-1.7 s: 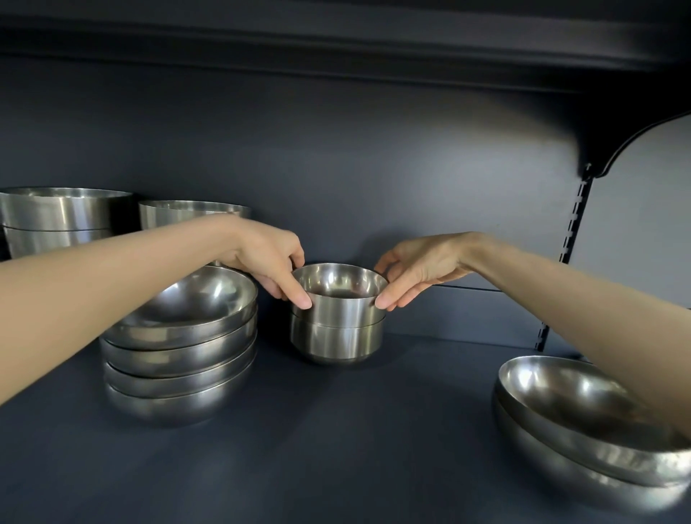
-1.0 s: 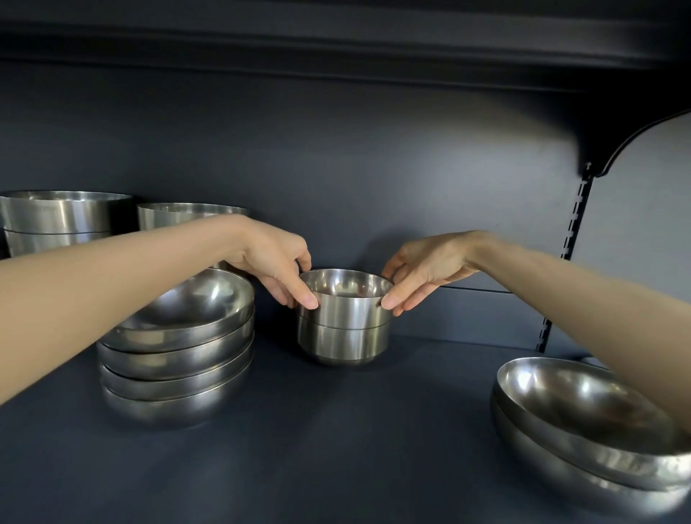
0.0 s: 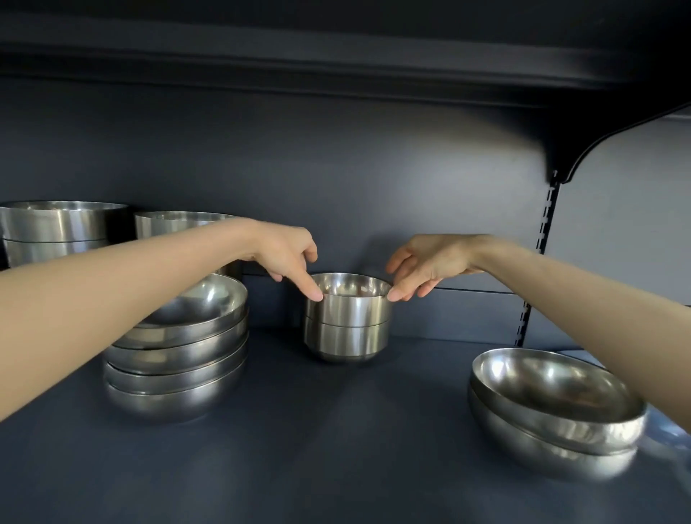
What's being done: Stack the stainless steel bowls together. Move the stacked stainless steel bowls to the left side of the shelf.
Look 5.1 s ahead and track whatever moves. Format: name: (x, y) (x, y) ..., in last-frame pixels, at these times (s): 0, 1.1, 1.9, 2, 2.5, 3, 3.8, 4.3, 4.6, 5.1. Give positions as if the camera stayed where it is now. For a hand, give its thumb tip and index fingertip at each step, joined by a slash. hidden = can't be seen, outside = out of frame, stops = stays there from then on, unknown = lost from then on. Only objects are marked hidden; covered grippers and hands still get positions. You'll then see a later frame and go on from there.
stack of two rounded steel bowls: (556, 412) (536, 406) (530, 404) (534, 407) (533, 405) (497, 389) hidden hidden hidden hidden
left hand: (322, 296)/(313, 259) (559, 444)/(488, 393) (548, 437)/(497, 402) (550, 438)/(495, 404) (548, 448)/(501, 411) (518, 450)/(471, 417) unknown
right hand: (389, 298)/(386, 273) (620, 398)/(590, 393) (612, 409)/(580, 388) (632, 427)/(581, 391) (619, 431)/(583, 393) (592, 408)/(554, 365) unknown

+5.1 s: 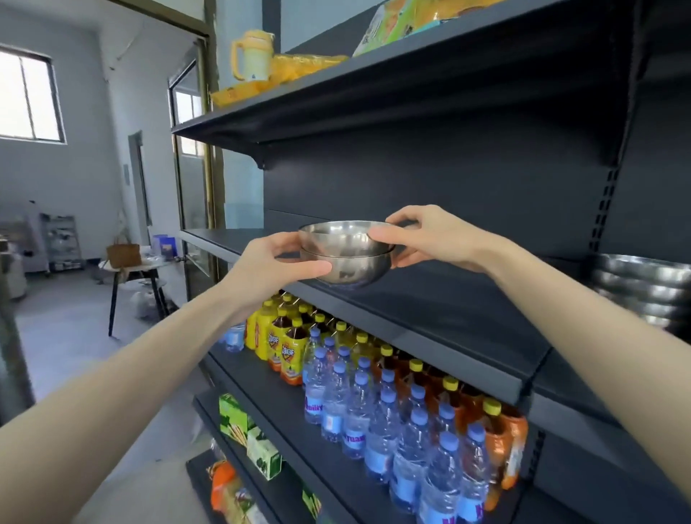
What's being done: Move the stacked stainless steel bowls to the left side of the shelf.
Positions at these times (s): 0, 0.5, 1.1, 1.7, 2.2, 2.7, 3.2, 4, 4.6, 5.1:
stack of two rounded steel bowls: (345, 253) (272, 221) (253, 210) (237, 203) (244, 208) (248, 213) (253, 217) stops
left hand: (330, 265)/(327, 249) (255, 228)/(261, 217) (242, 213)/(245, 207) (227, 206)/(232, 202) (235, 212)/(238, 208) (239, 216)/(242, 213) (243, 220)/(249, 218) (248, 219)/(254, 219) (248, 220)/(255, 218) (246, 218)/(259, 212)
right hand: (368, 231)/(375, 232) (273, 207)/(291, 210) (254, 200)/(268, 203) (234, 196)/(250, 198) (241, 204)/(255, 205) (246, 209)/(260, 209) (249, 212)/(264, 213) (249, 210)/(268, 216) (255, 214)/(267, 216) (253, 210)/(272, 211)

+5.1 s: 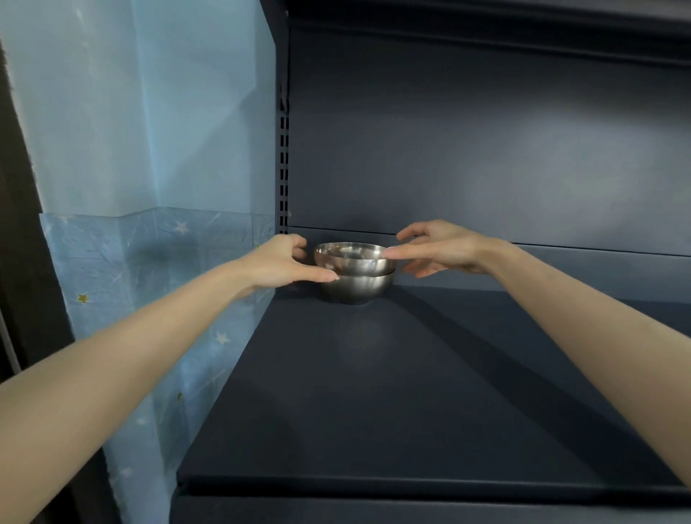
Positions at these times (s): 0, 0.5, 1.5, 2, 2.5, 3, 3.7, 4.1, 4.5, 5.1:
left hand: (335, 278)/(312, 245) (497, 293)/(483, 251) unknown
right hand: (383, 255)/(393, 241) (549, 301)/(545, 273) unknown

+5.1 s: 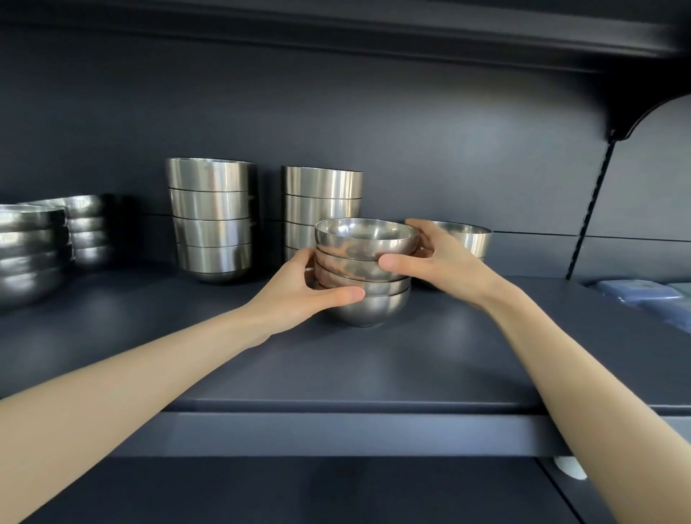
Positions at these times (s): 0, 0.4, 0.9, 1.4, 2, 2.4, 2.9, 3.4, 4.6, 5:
stack of four rounded steel bowls: (365, 271) (365, 272) (365, 272) (364, 272) (357, 275) (357, 274) (344, 258) (168, 225) hidden hidden
left hand: (361, 293)/(343, 257) (360, 293)/(344, 261) (360, 293)/(346, 265) (364, 309)/(345, 271) (355, 313)/(338, 284) (356, 312)/(336, 279) (343, 297)/(319, 271) (119, 279)/(123, 250) unknown
right hand: (376, 262)/(399, 222) (383, 262)/(399, 221) (380, 264)/(399, 221) (382, 258)/(399, 219) (374, 264)/(388, 224) (373, 263)/(390, 226) (363, 244)/(379, 204) (149, 198)/(206, 155) unknown

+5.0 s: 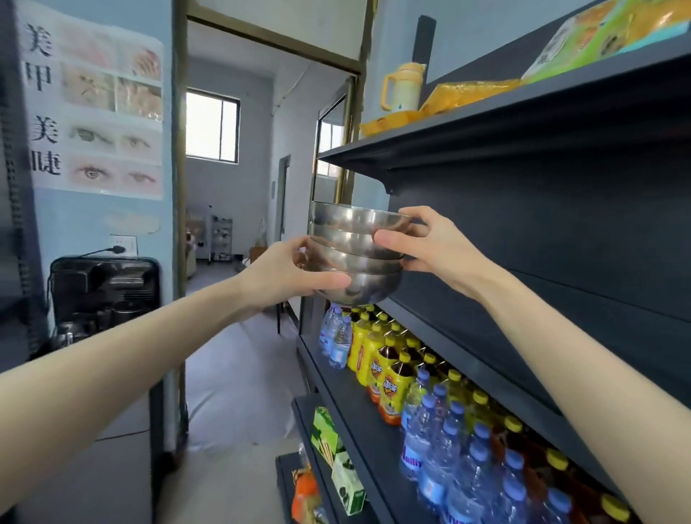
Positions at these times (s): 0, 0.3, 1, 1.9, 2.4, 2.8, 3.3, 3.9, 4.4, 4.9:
stack of four rounded steel bowls: (355, 253) (338, 238) (350, 223) (372, 225) (373, 232) (378, 237) (384, 240) (388, 240) stops
left hand: (347, 281)/(339, 258) (330, 257)/(327, 239) (346, 234)/(348, 229) (367, 235)/(375, 231) (371, 244)/(375, 239) (375, 248)/(381, 244) (380, 249)/(385, 246) (386, 250)/(390, 247) stops
right hand: (374, 236)/(392, 211) (348, 225)/(368, 207) (357, 216)/(378, 206) (375, 220)/(400, 213) (377, 230)/(402, 224) (379, 235)/(407, 231) (390, 239)/(411, 233) (389, 236)/(415, 232) (397, 239)/(418, 233) (396, 238)/(421, 233)

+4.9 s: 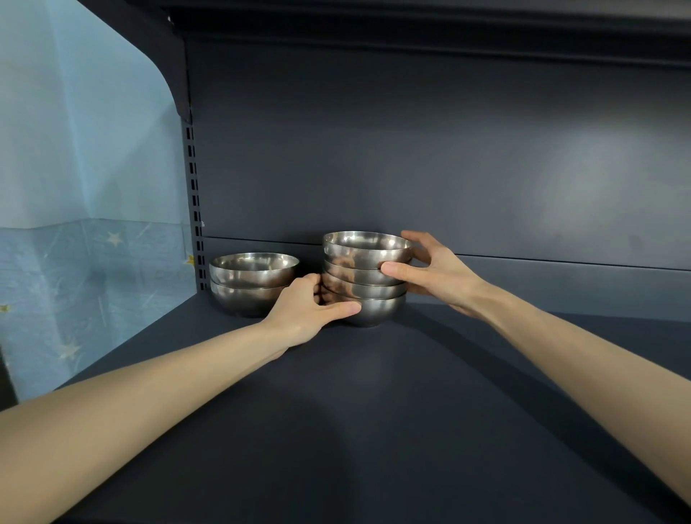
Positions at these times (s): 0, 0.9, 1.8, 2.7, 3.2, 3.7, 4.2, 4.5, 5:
left hand: (358, 307)/(348, 291) (366, 277)/(346, 244) unknown
right hand: (381, 266)/(399, 232) (425, 252)/(434, 235) unknown

